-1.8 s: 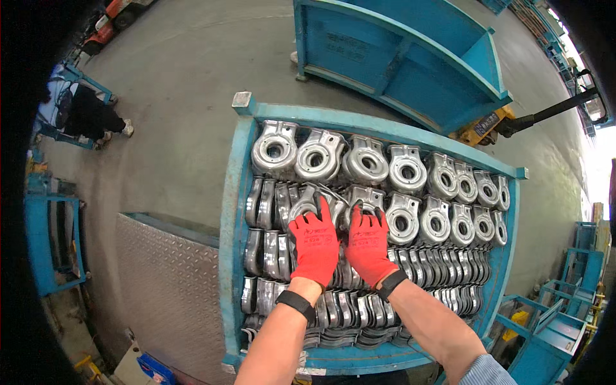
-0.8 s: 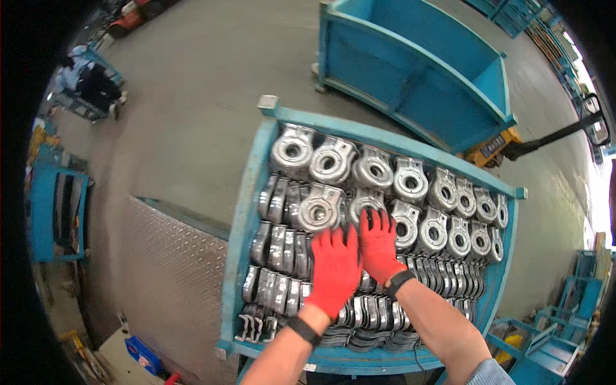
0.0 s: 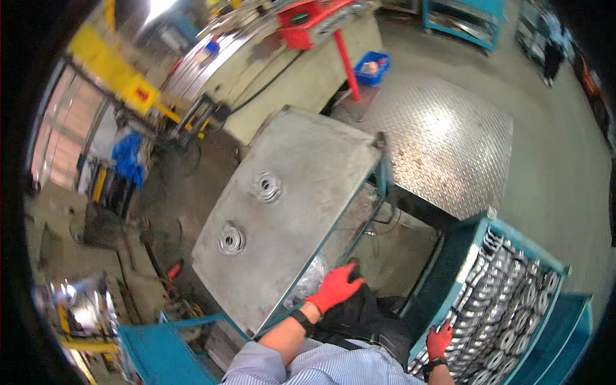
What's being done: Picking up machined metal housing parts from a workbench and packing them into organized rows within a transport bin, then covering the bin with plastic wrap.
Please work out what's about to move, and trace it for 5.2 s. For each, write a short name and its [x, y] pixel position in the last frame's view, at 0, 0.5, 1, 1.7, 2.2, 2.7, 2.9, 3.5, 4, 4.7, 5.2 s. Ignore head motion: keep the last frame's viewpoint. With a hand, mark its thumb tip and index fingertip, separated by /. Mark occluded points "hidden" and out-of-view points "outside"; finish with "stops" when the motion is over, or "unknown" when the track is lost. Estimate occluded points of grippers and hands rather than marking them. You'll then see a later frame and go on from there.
silver metal housing: [231, 239] [237, 244] [240, 241] [306, 260] [397, 278] [460, 354] [472, 371] outside outside stops
silver metal housing: [267, 187] [267, 187] [274, 189] [320, 246] [463, 360] outside outside outside outside outside outside
left hand: [360, 279]/[352, 264] [236, 253]/[237, 255] [236, 249]/[237, 246] [295, 231]/[301, 228] [378, 264]/[386, 261] [463, 332]/[464, 330] [467, 354]/[473, 346] [450, 377]/[469, 377] outside outside/[460, 377] [397, 376]/[416, 369]
right hand: [431, 328]/[448, 319] [302, 209]/[310, 199] [276, 191]/[288, 182] [322, 249]/[337, 242] [451, 364]/[470, 355] outside outside outside outside outside [385, 382]/outside

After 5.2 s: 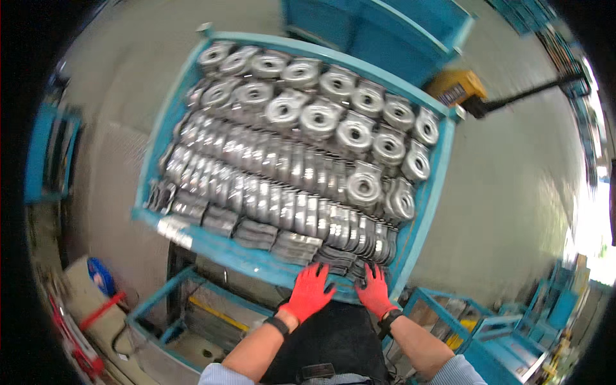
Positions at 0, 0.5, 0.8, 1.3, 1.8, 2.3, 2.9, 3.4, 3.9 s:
left hand: [335, 288]/[326, 262] [272, 339]/[267, 334] [269, 370]/[263, 358] [300, 374]/[302, 369] [310, 383]/[312, 376] [357, 383]/[357, 376] outside outside outside
right hand: [361, 281]/[371, 264] [324, 294]/[325, 277] [261, 360]/[266, 354] [288, 375]/[293, 372] outside/[303, 380] [344, 383]/[346, 377] outside outside outside

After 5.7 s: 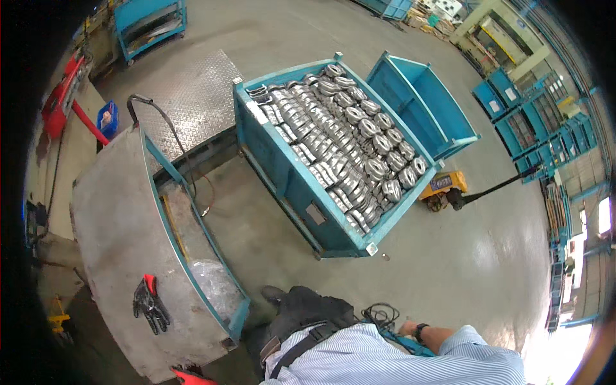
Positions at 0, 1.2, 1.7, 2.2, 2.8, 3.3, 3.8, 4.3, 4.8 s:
clear plastic sheet: [216, 287] [216, 287] [240, 344] [274, 364] [323, 298] [350, 291] [302, 223] [306, 181] [257, 128]
left hand: [174, 362]/[172, 360] [296, 354]/[292, 357] [288, 380]/[285, 375] outside [360, 374]/[340, 353] [373, 308]/[361, 290] [341, 179]/[333, 155] [222, 240]/[218, 209] [124, 165]/[126, 138]
right hand: [399, 333]/[403, 331] [243, 322]/[231, 308] outside [285, 353]/[286, 354] [415, 319]/[400, 309] [367, 353]/[352, 345] [429, 274]/[468, 243] [423, 59]/[423, 52] [396, 61]/[380, 54]

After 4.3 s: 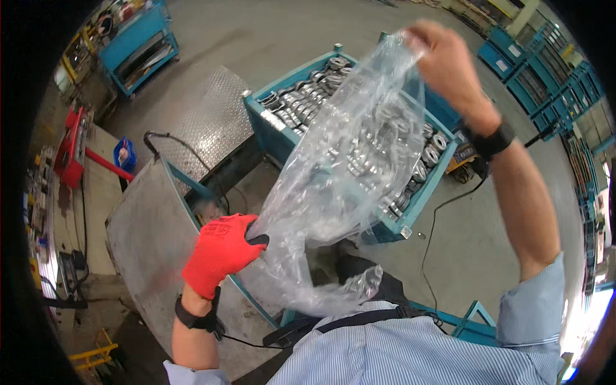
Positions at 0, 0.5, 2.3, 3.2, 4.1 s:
clear plastic sheet: [337, 173] [258, 120] [259, 41] [364, 38] [372, 94]
left hand: [263, 247]/[255, 221] [162, 201]/[157, 178] outside [402, 12]/[406, 14] [263, 124]/[271, 136]
right hand: [409, 38]/[408, 30] [388, 43]/[371, 39] [282, 55]/[275, 69] [407, 127]/[399, 128] [481, 144]/[476, 143]

